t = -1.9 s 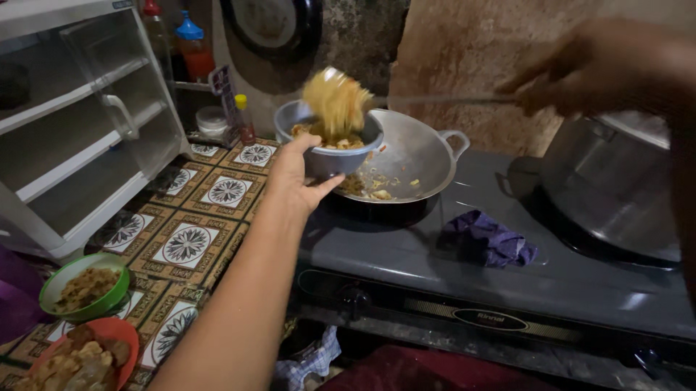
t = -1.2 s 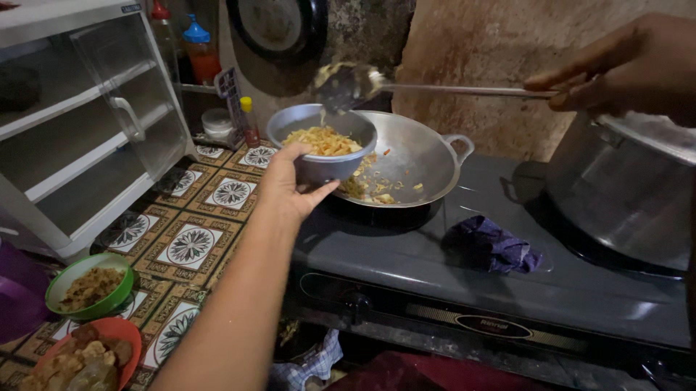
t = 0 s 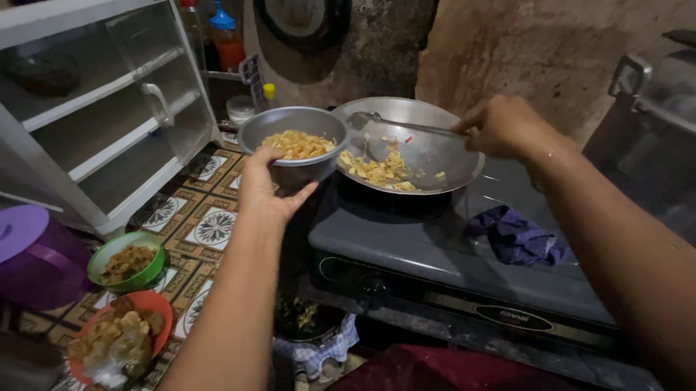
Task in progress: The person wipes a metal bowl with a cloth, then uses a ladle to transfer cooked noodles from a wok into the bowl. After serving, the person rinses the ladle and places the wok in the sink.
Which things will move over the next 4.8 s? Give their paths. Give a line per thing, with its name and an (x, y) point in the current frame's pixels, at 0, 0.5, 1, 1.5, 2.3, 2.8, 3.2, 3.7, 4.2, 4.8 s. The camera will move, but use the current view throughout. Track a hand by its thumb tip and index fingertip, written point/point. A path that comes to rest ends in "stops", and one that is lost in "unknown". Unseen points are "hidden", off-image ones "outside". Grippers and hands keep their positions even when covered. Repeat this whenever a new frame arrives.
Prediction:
grey-blue bowl: (294, 148) (292, 149) (295, 151) (295, 149) (324, 133) (333, 135) (294, 153) (300, 208) (337, 220) (338, 221)
long-handled metal spatula ladle: (419, 127) (438, 128) (478, 135) (452, 171) (458, 89) (450, 88) (449, 132) (479, 155) (466, 183) (446, 176)
cooked yellow noodles: (298, 144) (295, 147) (298, 150) (297, 148) (338, 111) (340, 130) (301, 152) (301, 210) (337, 222) (340, 223)
left hand: (279, 149)/(280, 149) (278, 151)/(284, 148) (281, 154)/(285, 152) (279, 151)/(283, 152) (308, 128)/(312, 129) (312, 133)/(318, 140) (274, 157)/(270, 165) (274, 219)/(284, 222) (314, 232)/(315, 234) (315, 232)/(316, 234)
right hand: (471, 143)/(458, 129) (494, 144)/(485, 129) (543, 142)/(524, 134) (510, 165)/(502, 175) (568, 93)/(554, 86) (569, 99)/(544, 93) (516, 146)/(502, 137) (560, 154)/(543, 146) (533, 183)/(516, 182) (546, 196)/(528, 187)

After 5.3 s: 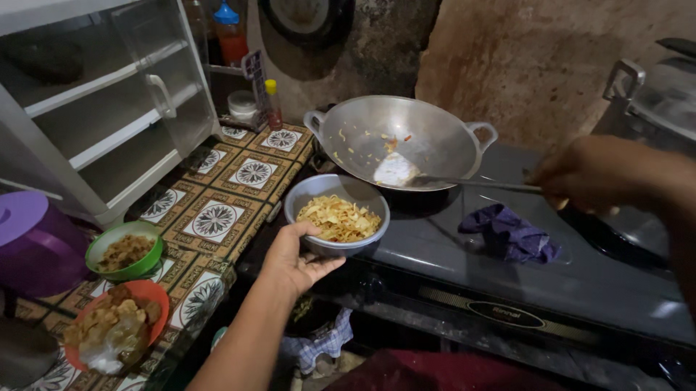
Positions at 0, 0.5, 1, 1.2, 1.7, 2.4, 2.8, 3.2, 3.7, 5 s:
long-handled metal spatula ladle: (473, 182) (465, 143) (432, 160) (451, 142) (423, 148) (423, 140) (445, 154) (433, 165) (428, 206) (452, 148)
right hand: (545, 186)/(534, 187) (540, 171)/(528, 160) (496, 180)/(483, 171) (488, 172)/(477, 158) (460, 172)/(447, 155) (478, 174)/(471, 156) (520, 174)/(505, 159) (480, 194)/(470, 179) (517, 233)/(502, 223) (491, 175)/(482, 160)

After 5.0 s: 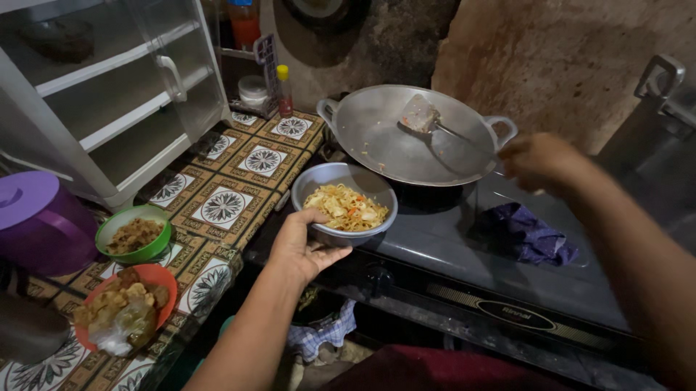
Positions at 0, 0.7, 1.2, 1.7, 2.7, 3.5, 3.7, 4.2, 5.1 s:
long-handled metal spatula ladle: (468, 141) (465, 187) (509, 150) (467, 185) (487, 171) (504, 125) (488, 150) (442, 152) (460, 124)
right hand: (507, 171)/(499, 155) (572, 210)/(560, 210) (567, 171)/(558, 176) (576, 201)/(560, 201) (599, 174)/(580, 174) (548, 155)/(539, 141) (544, 175)/(532, 164) (477, 165)/(468, 158) (511, 150)/(502, 134)

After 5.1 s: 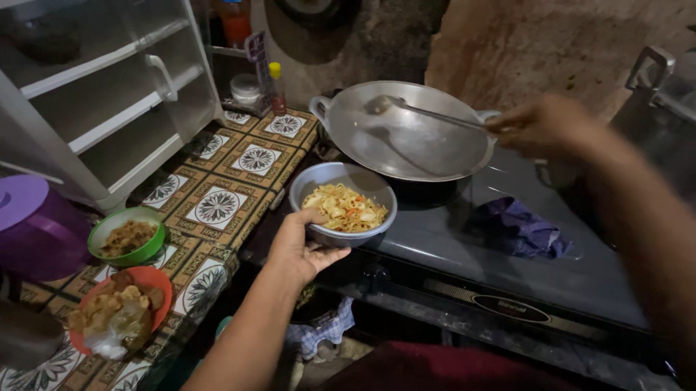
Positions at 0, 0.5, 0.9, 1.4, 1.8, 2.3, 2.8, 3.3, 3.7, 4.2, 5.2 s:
grey-blue bowl: (344, 204) (343, 205) (343, 205) (347, 212) (438, 244) (505, 230) (524, 219) stops
long-handled metal spatula ladle: (451, 119) (498, 128) (497, 150) (464, 191) (570, 181) (639, 233) (548, 214) (468, 197) (453, 189) (443, 189) (454, 188)
cooked yellow noodles: (345, 207) (344, 208) (344, 208) (348, 215) (435, 250) (504, 235) (519, 219) stops
left hand: (321, 217)/(328, 219) (321, 216)/(328, 220) (320, 217)/(327, 222) (321, 222)/(329, 226) (398, 251)/(405, 252) (482, 237)/(479, 235) (564, 240)/(558, 258) (443, 228)/(438, 238) (418, 212)/(405, 222) (405, 211)/(394, 219) (415, 210)/(407, 219)
right hand: (502, 145)/(493, 129) (575, 140)/(568, 132) (547, 178)/(537, 158) (572, 212)/(559, 205) (695, 229)/(669, 220) outside (562, 286)/(558, 265) (559, 207)/(552, 194) (544, 177)/(531, 144) (527, 210)/(521, 200) (541, 176)/(533, 151)

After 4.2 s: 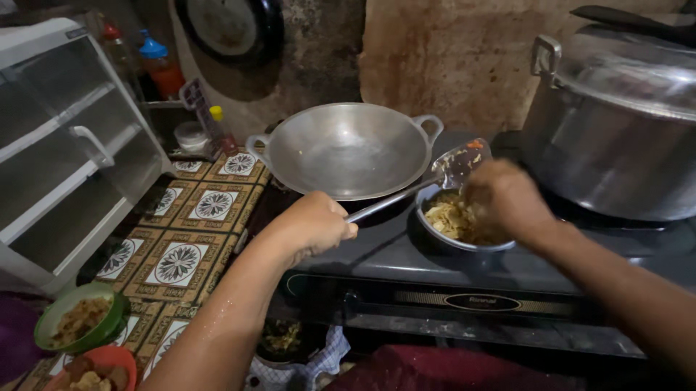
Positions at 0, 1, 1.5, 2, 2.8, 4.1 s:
long-handled metal spatula ladle: (386, 202) (394, 200) (401, 198) (388, 204) (366, 204) (361, 186)
left hand: (355, 231)/(347, 241) (363, 228)/(357, 239) (368, 229)/(361, 239) (362, 220)/(355, 218) (333, 223)/(328, 217) (333, 209)/(328, 205)
right hand: (472, 203)/(465, 194) (473, 169)/(461, 148) (478, 191)/(471, 178) (524, 167)/(516, 160) (495, 184)/(493, 180) (477, 185)/(475, 177)

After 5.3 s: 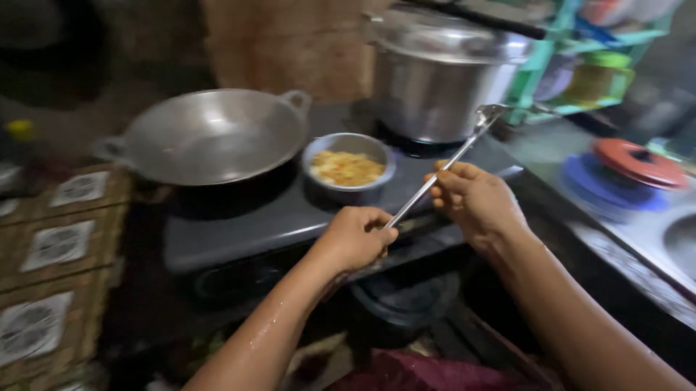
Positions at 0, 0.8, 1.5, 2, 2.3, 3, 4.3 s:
long-handled metal spatula ladle: (435, 179) outside outside outside outside outside hidden
left hand: (395, 233)/(398, 230) outside outside outside outside outside (410, 261)/(394, 249)
right hand: (443, 172)/(436, 167) outside outside outside outside outside (440, 201)/(431, 200)

